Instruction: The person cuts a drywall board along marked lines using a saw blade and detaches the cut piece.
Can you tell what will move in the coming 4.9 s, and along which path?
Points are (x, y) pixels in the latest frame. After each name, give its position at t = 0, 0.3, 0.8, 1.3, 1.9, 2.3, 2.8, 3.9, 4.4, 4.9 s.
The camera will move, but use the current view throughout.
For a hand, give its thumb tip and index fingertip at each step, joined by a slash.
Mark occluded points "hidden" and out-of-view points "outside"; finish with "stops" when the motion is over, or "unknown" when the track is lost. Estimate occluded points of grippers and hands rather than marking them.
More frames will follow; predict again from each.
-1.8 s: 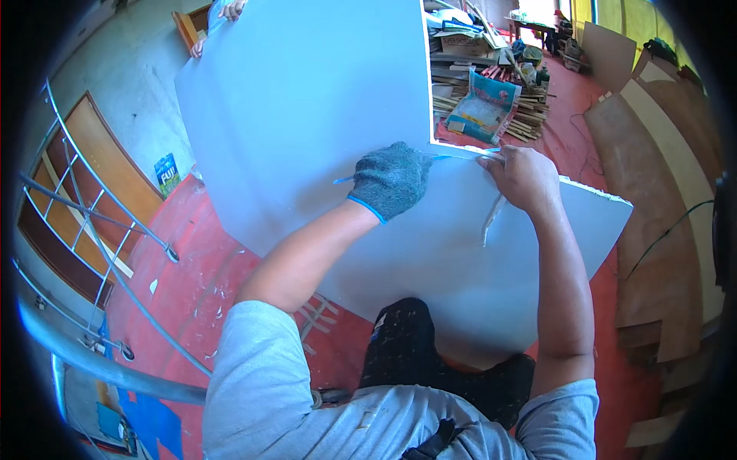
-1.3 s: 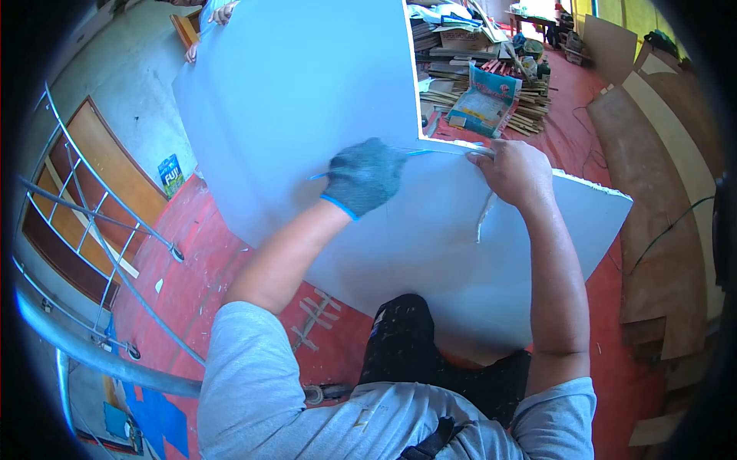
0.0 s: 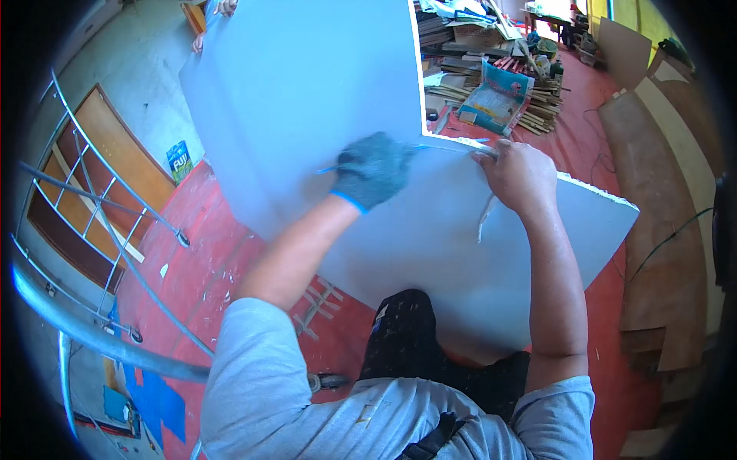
blue saw blade: (386, 156) (373, 155) (382, 155) (363, 153) (364, 150) (359, 149) (355, 151) (358, 155) (349, 153) (345, 153)
left hand: (402, 152)/(400, 153) (388, 152)/(384, 153) (398, 150)/(392, 152) (375, 154)/(369, 156) (377, 152)/(375, 156) (372, 150)/(369, 152) (368, 149)/(365, 153) (382, 147)/(378, 151) (362, 152)/(364, 154) (366, 151)/(365, 155)

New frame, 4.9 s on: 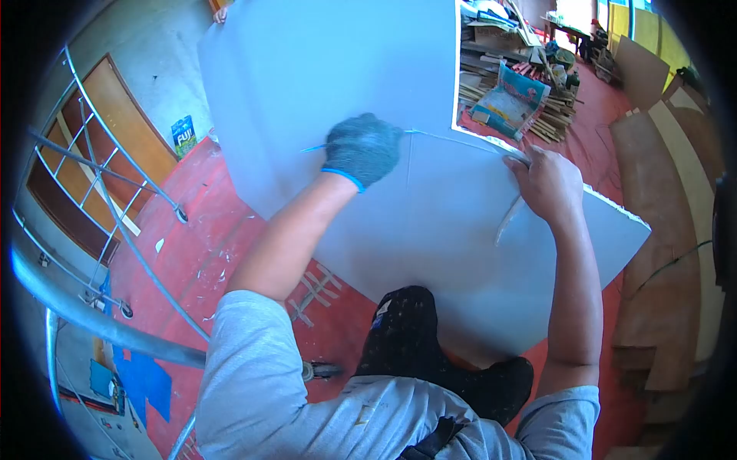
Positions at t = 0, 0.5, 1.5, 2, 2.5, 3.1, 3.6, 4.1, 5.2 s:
large notched drywall board: (380, 112) (381, 111) (386, 107) hidden hidden (356, 71) (351, 63) (353, 63) (355, 74)
blue saw blade: (371, 138) (368, 139) (323, 137) hidden hidden (440, 142) (439, 135) (451, 122) (445, 140)
left hand: (393, 138)/(390, 142) (390, 141)/(386, 145) (311, 145)/(305, 135) unknown

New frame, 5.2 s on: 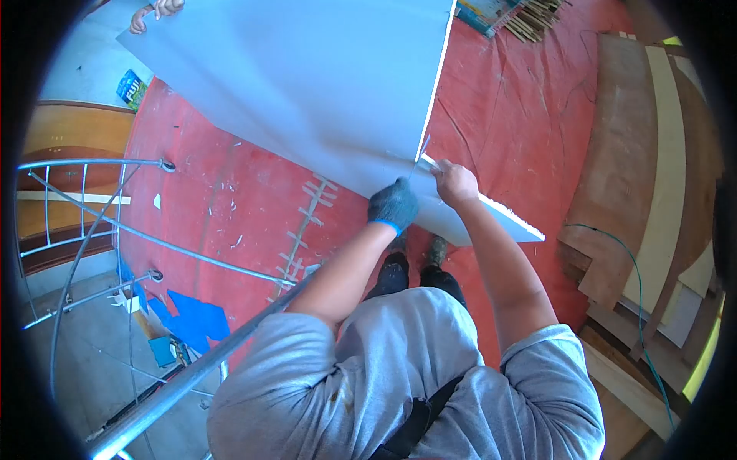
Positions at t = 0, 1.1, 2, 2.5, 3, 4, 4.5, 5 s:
large notched drywall board: (334, 98) hidden hidden (371, 137) (395, 150) (378, 133) (363, 121) (344, 142)
blue saw blade: (412, 172) hidden hidden outside outside outside outside outside

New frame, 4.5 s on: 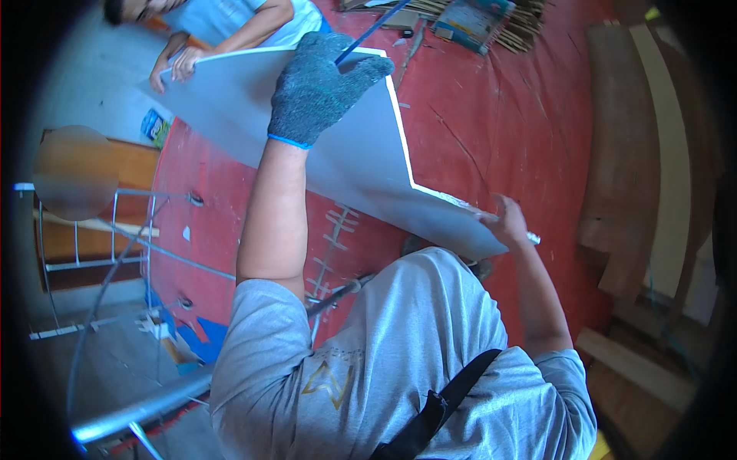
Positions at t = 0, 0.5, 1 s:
large notched drywall board: (340, 155) (329, 173) (324, 137)
blue saw blade: (359, 40) (342, 58) (348, 202)
left hand: (384, 69)/(351, 54) (342, 80)/(326, 57) (338, 213)/(342, 209)
right hand: (480, 217)/(497, 197) (459, 214)/(469, 206) (453, 210)/(467, 206)

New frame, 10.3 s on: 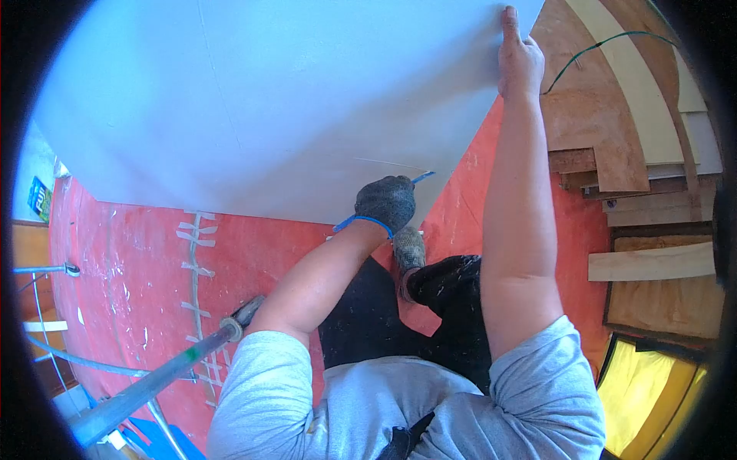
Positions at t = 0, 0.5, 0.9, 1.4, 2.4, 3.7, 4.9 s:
large notched drywall board: (288, 86) (306, 77) (306, 76) (306, 74) (279, 75) (303, 77) (295, 78)
blue saw blade: (391, 198) (397, 189) (390, 193) (381, 195) (373, 195) (369, 195) (373, 191)
left hand: (407, 191)/(401, 192) (417, 181)/(410, 182) (410, 185)/(403, 185) (397, 190)/(391, 191) (393, 188)/(385, 189) (388, 185)/(382, 187) (391, 185)/(390, 183)

